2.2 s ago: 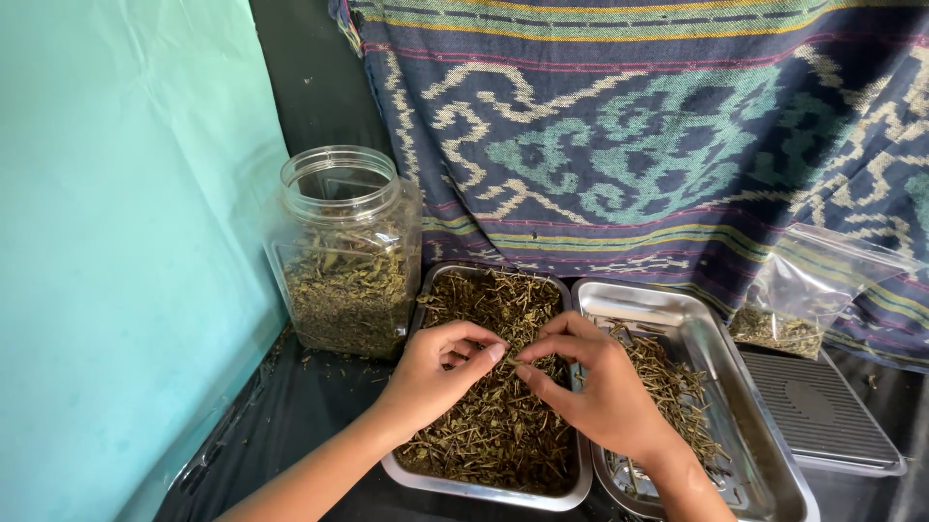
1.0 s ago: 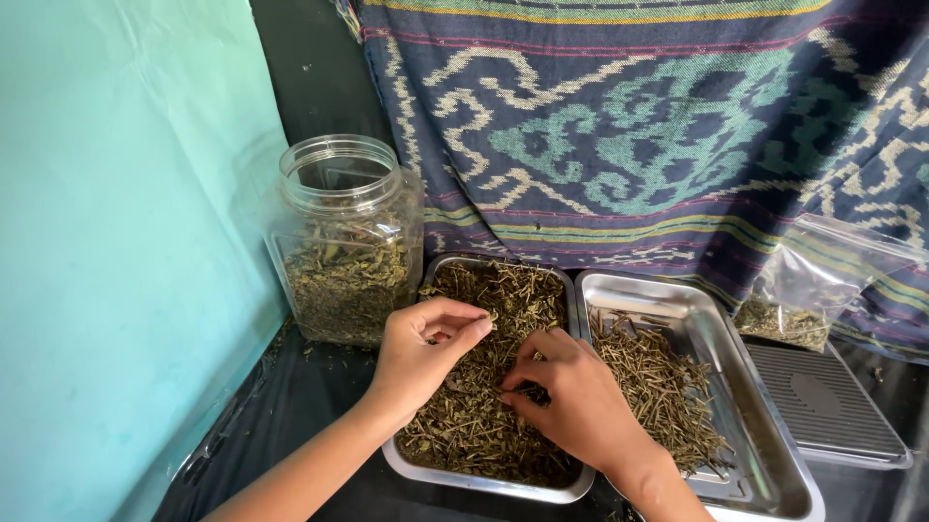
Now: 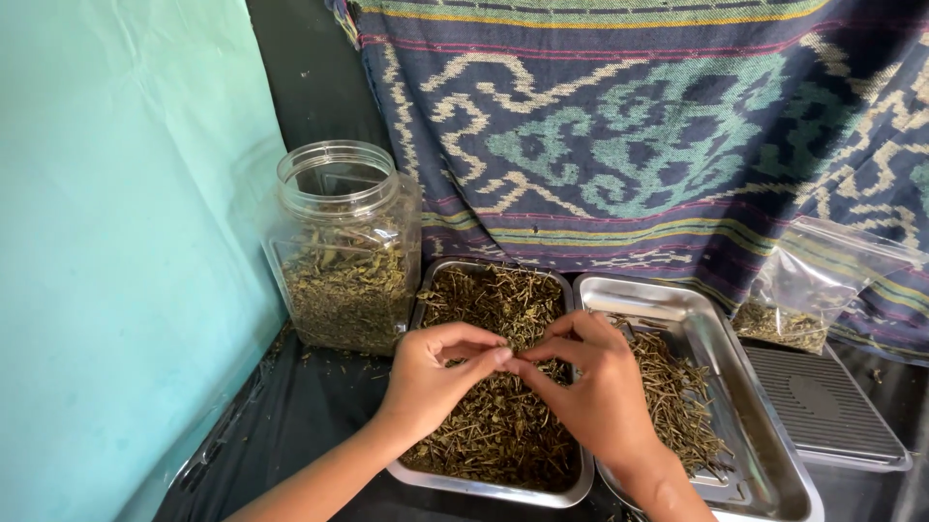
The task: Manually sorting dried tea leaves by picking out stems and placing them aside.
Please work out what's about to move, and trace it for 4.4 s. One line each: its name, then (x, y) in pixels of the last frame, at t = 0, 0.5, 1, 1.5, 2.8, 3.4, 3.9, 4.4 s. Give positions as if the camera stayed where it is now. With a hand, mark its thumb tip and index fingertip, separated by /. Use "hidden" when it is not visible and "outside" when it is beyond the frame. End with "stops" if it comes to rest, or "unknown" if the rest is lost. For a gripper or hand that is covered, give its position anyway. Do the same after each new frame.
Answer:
pinch of dried green tea leaves: (511, 354) (359, 139) hidden hidden hidden hidden hidden hidden
dried green tea leaf: hidden hidden hidden hidden (511, 366) (494, 331) (322, 141) hidden
left hand: (508, 359)/(509, 346) (360, 153)/(347, 139) (351, 156)/(353, 156) (479, 317)/(482, 305) (507, 370)/(509, 355) (493, 339)/(500, 318) (315, 140)/(319, 129) (441, 339)/(436, 351)
right hand: (509, 366)/(522, 355) (491, 410)/(496, 401) (503, 403)/(504, 397) (510, 395)/(501, 392) (521, 371)/(517, 366) (540, 339)/(540, 340) (530, 348)/(532, 352) (529, 351)/(529, 352)

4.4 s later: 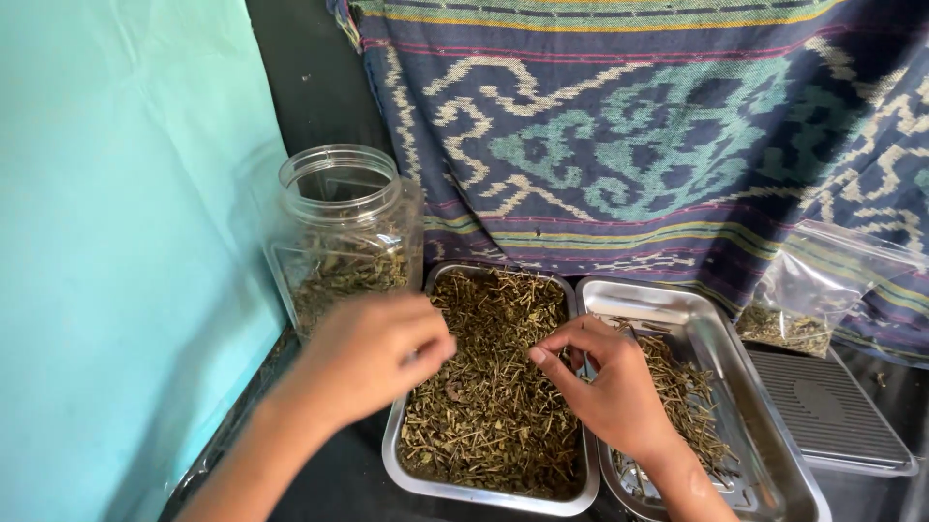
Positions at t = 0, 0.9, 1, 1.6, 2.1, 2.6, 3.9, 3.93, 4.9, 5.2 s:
dried green tea leaf: hidden (425, 193) (382, 140) hidden hidden hidden hidden hidden hidden hidden
left hand: (446, 343)/(440, 355) (420, 199)/(420, 187) (382, 151)/(367, 142) (456, 260)/(467, 267) (475, 359)/(461, 321) (480, 362)/(481, 313) (488, 373)/(498, 360) (489, 374)/(498, 360) (510, 400)/(507, 373) (506, 396)/(511, 367)
right hand: (535, 356)/(535, 357) (530, 357)/(530, 358) (530, 359)/(529, 358) (541, 346)/(543, 348) (560, 339)/(560, 317) (569, 352)/(559, 346) (537, 370)/(514, 345) (534, 370)/(519, 351) (519, 386)/(516, 373) (519, 386)/(513, 376)

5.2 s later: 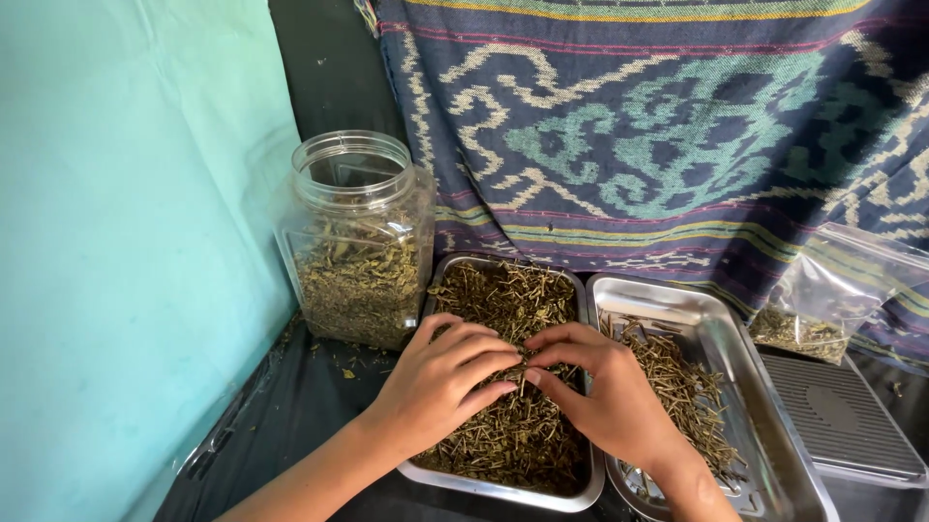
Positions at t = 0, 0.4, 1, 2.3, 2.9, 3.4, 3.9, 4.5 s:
thin dried tea stem: hidden hidden hidden hidden hidden (523, 344) (587, 330) hidden
left hand: (514, 387)/(519, 358) (514, 383)/(510, 374) (503, 370)/(497, 363) (553, 352)/(553, 347) (527, 349)/(529, 346) (528, 355)/(522, 353) (514, 337)/(514, 337) (493, 340)/(492, 335)
right hand: (527, 377)/(521, 368) (530, 374)/(524, 367) (571, 344)/(568, 340) (657, 351)/(663, 359) (582, 323)/(558, 337) (528, 351)/(527, 344) (595, 334)/(593, 337) (563, 366)/(571, 377)

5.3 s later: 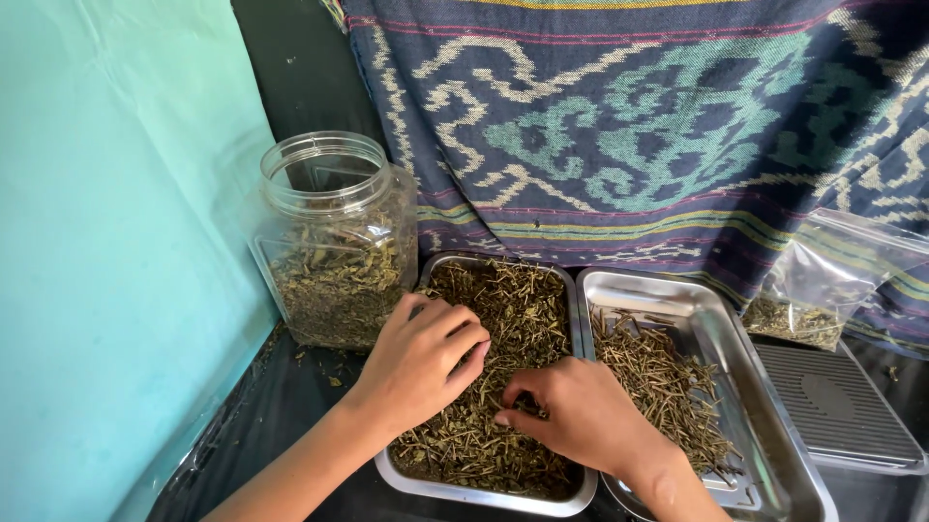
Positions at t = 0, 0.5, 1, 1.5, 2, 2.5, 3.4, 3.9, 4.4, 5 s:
left hand: (485, 344)/(484, 341) (515, 386)/(514, 360) (492, 353)/(493, 344) (508, 368)/(507, 348) (499, 358)/(500, 350) (499, 392)/(478, 374) (491, 364)/(482, 356) (491, 364)/(482, 359) (496, 357)/(488, 355) (508, 363)/(500, 359)
right hand: (494, 417)/(510, 409) (523, 381)/(524, 391) (582, 344)/(580, 345) (515, 374)/(512, 356) (518, 382)/(521, 374) (518, 397)/(523, 391) (555, 348)/(549, 351) (559, 351)/(549, 345) (636, 341)/(637, 336) (534, 369)/(531, 367)

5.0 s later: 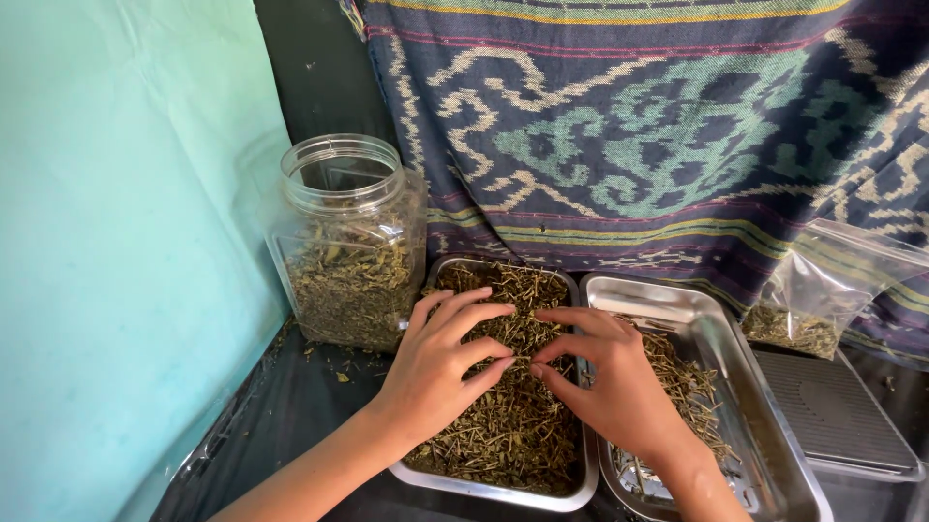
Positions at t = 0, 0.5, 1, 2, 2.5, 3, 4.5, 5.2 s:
thin dried tea stem: (523, 358) (526, 358) (625, 339) hidden hidden hidden hidden hidden
left hand: (514, 361)/(506, 357) (515, 363)/(510, 358) (490, 352)/(487, 353) (492, 353)/(485, 358) (494, 354)/(489, 356) (512, 366)/(511, 345) (373, 194)/(365, 193) (477, 323)/(478, 313)
right hand: (538, 368)/(535, 366) (539, 366)/(538, 360) (629, 355)/(625, 350) (530, 389)/(530, 384) (546, 420)/(541, 409) (535, 382)/(534, 379) (536, 363)/(534, 361) (565, 353)/(561, 348)

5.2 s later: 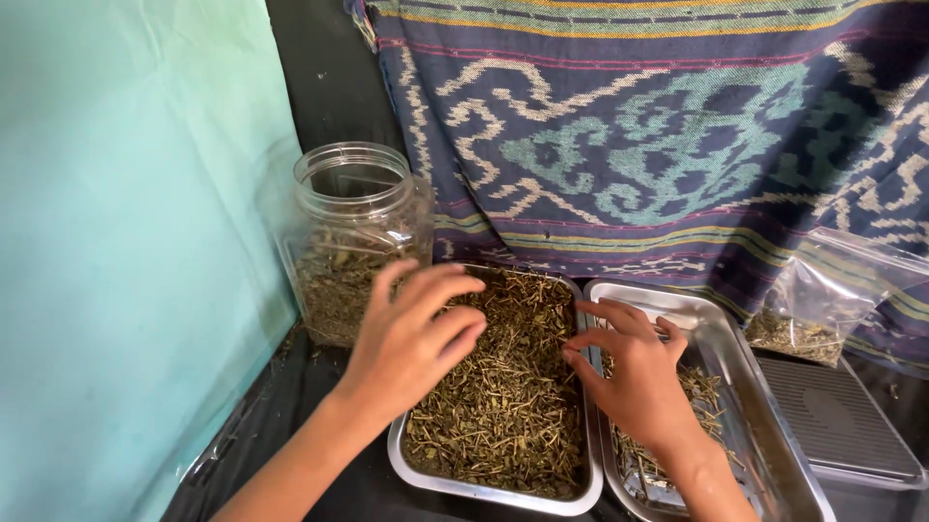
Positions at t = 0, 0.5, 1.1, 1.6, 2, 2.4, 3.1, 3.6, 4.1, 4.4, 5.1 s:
dried green tea leaf: hidden hidden hidden (527, 383) (498, 321) (358, 156) hidden hidden hidden hidden hidden
left hand: (482, 328)/(484, 318) (496, 359)/(497, 356) (500, 361)/(502, 354) (527, 386)/(519, 376) (494, 325)/(494, 315) (349, 169)/(338, 157) (339, 171)/(337, 172) (487, 337)/(495, 301) (499, 332)/(471, 312) (494, 334)/(487, 351) (503, 368)/(503, 361)
right hand: (569, 359)/(565, 353) (562, 385)/(554, 371) (555, 375)/(550, 375) (531, 387)/(524, 384) (552, 366)/(541, 360) (545, 378)/(535, 366) (548, 377)/(541, 366) (553, 365)/(547, 357) (552, 368)/(545, 360) (557, 365)/(549, 358) (525, 417)/(510, 385)

